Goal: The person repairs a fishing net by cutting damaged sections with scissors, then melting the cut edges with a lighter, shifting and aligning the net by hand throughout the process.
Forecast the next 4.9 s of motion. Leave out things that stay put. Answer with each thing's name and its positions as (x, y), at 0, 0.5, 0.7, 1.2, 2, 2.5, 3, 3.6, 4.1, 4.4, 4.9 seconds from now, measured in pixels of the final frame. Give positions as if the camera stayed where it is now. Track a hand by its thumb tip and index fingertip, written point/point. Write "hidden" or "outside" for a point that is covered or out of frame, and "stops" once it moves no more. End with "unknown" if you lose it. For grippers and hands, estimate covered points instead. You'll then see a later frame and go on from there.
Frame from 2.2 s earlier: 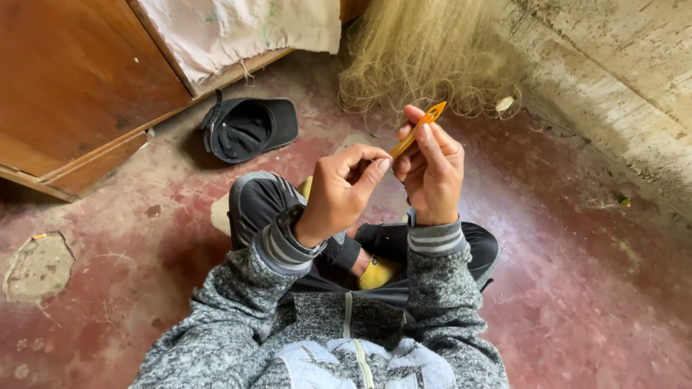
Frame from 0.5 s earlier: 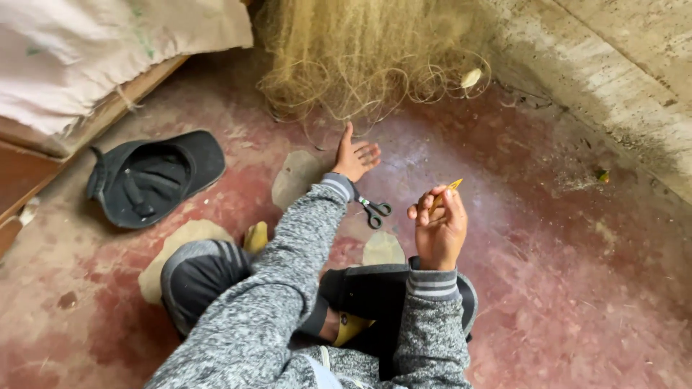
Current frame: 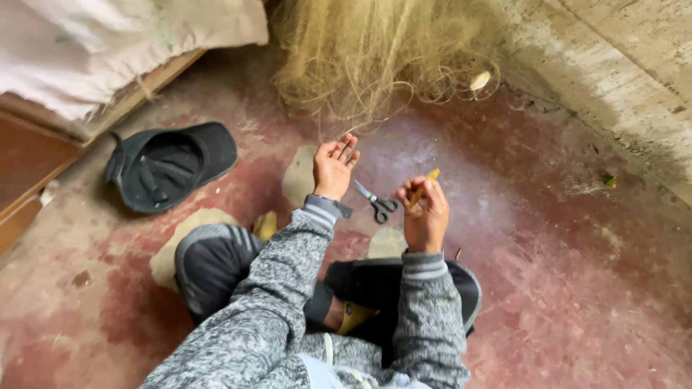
orange netting needle: (423, 188) (417, 183) (438, 230) (464, 256) (440, 276) (421, 287) (408, 288) (400, 281) (409, 283) (416, 278) (420, 277)
pale fishing net: (381, 54) (475, 120) (447, 111) (435, 96) (432, 173) (426, 189) (464, 281) (448, 228) (429, 205) (416, 235) (386, 282)
left hand: (336, 143)/(338, 147) (335, 189)/(337, 198) (336, 197)/(360, 212) (433, 195)/(424, 177) (401, 252)/(406, 231) (419, 256)/(406, 214) (304, 189)/(389, 169) (289, 188)/(369, 219) (305, 198)/(358, 187) (301, 187)/(269, 147) (255, 193)/(240, 167)
right hand: (428, 181)/(417, 182) (428, 176)/(415, 171) (452, 226)/(438, 219) (477, 255)/(463, 246) (453, 273)/(436, 267) (432, 284)/(415, 273) (418, 286)/(399, 276) (408, 278)/(392, 270) (416, 280)/(401, 276) (422, 275)/(408, 271) (430, 272)/(413, 268)

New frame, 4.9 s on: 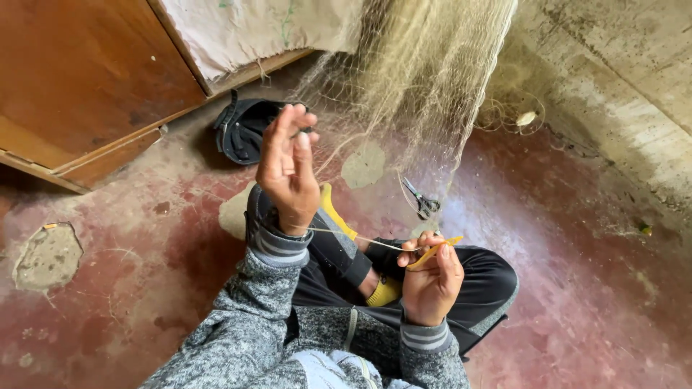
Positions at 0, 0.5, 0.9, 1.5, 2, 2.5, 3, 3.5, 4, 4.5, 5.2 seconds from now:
orange netting needle: (434, 252) (439, 242) (466, 223) (431, 156) (472, 177) (486, 179) (488, 179) (469, 179) (465, 186) (459, 187) (437, 177)
left hand: (299, 137)/(291, 110) (324, 146)/(349, 124) (361, 149)/(381, 117) (377, 165)/(389, 130) (328, 116)/(334, 85) (352, 136)/(352, 108) (307, 141)/(304, 130) (269, 129)/(352, 89) (255, 212)/(374, 157) (254, 209)/(347, 205) (247, 207)/(326, 215)
right hand: (444, 248)/(428, 242) (448, 239)/(433, 231) (472, 221)/(460, 211) (440, 153)/(419, 152) (482, 173)/(466, 168) (496, 177)/(478, 168) (499, 176)/(481, 169) (474, 177)/(457, 174) (468, 182)/(454, 178) (462, 186)/(449, 178) (443, 170)/(428, 172)

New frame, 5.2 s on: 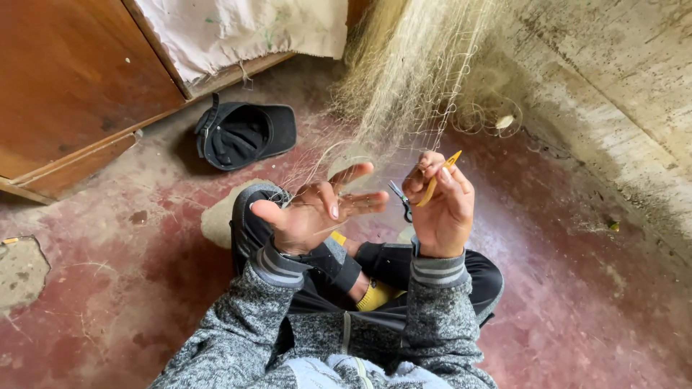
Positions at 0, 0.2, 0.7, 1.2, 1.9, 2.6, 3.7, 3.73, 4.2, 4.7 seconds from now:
orange netting needle: (437, 178) (440, 184) (445, 185) (450, 184) (445, 185) (460, 177) (472, 147) (474, 147) (455, 112) (403, 109)
pale fishing net: (417, 67) (414, 67) (418, 70) (420, 68) (420, 69) (436, 56) (434, 43) (435, 44) (424, 36) (414, 31)
left hand: (251, 213)/(331, 219) (257, 200)/(315, 209) (327, 158)/(336, 173) (368, 168)/(377, 161) (336, 161)/(349, 160) (355, 139)/(371, 142) (361, 130)/(368, 138) (361, 131)/(368, 137) (369, 145)/(375, 123) (362, 150)/(378, 133)
right hand: (442, 172)/(428, 174) (445, 178)/(430, 182) (450, 181)/(436, 181) (457, 182)/(441, 180) (447, 182)/(432, 181) (459, 169)/(444, 174) (470, 141)/(454, 145) (472, 140)/(457, 144) (448, 112)/(437, 125) (394, 107)/(387, 113)

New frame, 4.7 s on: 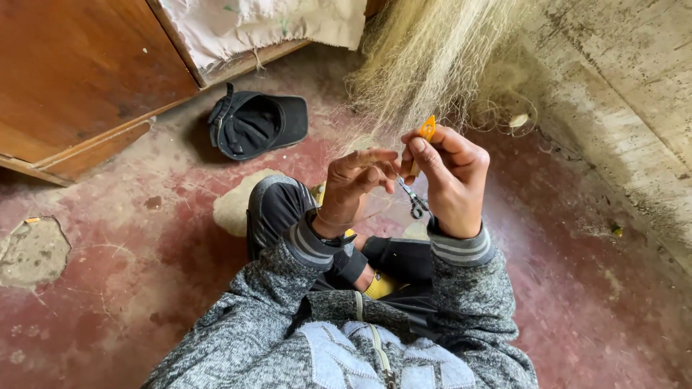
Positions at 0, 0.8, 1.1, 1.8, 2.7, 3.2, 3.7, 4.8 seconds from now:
orange netting needle: (422, 140) (465, 143) (495, 143) (515, 136) (411, 138) (405, 140) (404, 137) hidden
pale fishing net: (438, 63) (437, 72) (440, 74) (452, 72) (447, 72) (445, 69) (444, 66) (458, 81)
left hand: (378, 172)/(393, 154) (364, 159)/(374, 161) (354, 163)/(373, 163) (367, 163)/(374, 166) (342, 164)/(345, 164) (343, 170)/(346, 170) (359, 175)/(363, 175) (384, 176)/(385, 182)
right hand: (413, 139)/(406, 142) (460, 137)/(450, 136) (493, 137)/(481, 132) (512, 145)/(499, 132) (419, 143)/(414, 132) (413, 144)/(410, 136) (405, 141)/(399, 126) (526, 178)/(513, 166)

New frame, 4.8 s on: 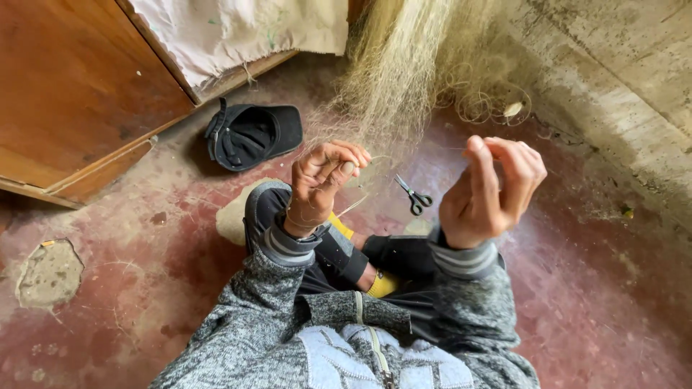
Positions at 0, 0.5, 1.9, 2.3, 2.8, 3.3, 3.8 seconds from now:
orange netting needle: hidden (438, 204) (392, 155) (403, 167) (455, 191) (393, 182) (401, 165)
pale fishing net: (413, 65) (408, 68) (418, 59) (409, 55) (401, 65) stops
left hand: (353, 163)/(357, 170) (356, 163)/(357, 170) (356, 172)/(362, 174) (350, 161)/(354, 162) (352, 153)/(353, 153) (357, 154)/(358, 153) (340, 149)/(336, 132)
right hand: (484, 149)/(469, 139) (439, 214)/(434, 195) (396, 167)/(393, 145) (402, 172)/(397, 162) (480, 196)/(478, 188) (368, 164)/(364, 157) (360, 151)/(360, 153)

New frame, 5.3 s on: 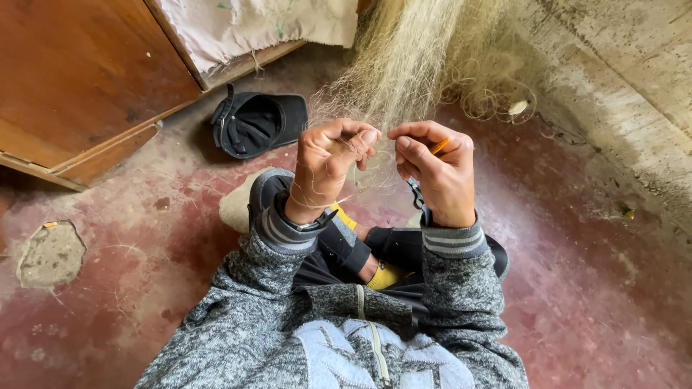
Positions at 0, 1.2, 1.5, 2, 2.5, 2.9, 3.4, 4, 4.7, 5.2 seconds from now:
orange netting needle: (438, 148) (431, 146) (428, 147) (429, 149) (431, 152) (430, 151) (433, 153) (436, 153) (450, 138) (463, 128)
pale fishing net: (416, 59) (415, 59) (413, 58) (413, 58) (412, 57) (413, 56) (420, 55) (425, 55) (431, 48) (437, 39)
left hand: (373, 134)/(375, 135) (361, 136)/(366, 137) (358, 138)/(362, 137) (355, 136)/(361, 138) (356, 138)/(361, 139) (356, 137)/(359, 139) (377, 140)/(377, 130) (379, 135)/(381, 137) (360, 101)/(369, 95) (354, 203)/(360, 202)
right hand: (398, 140)/(391, 134) (392, 142)/(385, 135) (386, 141)/(385, 138) (388, 141)/(387, 141) (389, 144)/(385, 143) (389, 144)/(383, 142) (393, 146)/(389, 142) (396, 147)/(391, 147) (409, 125)/(405, 123) (430, 107)/(429, 106)

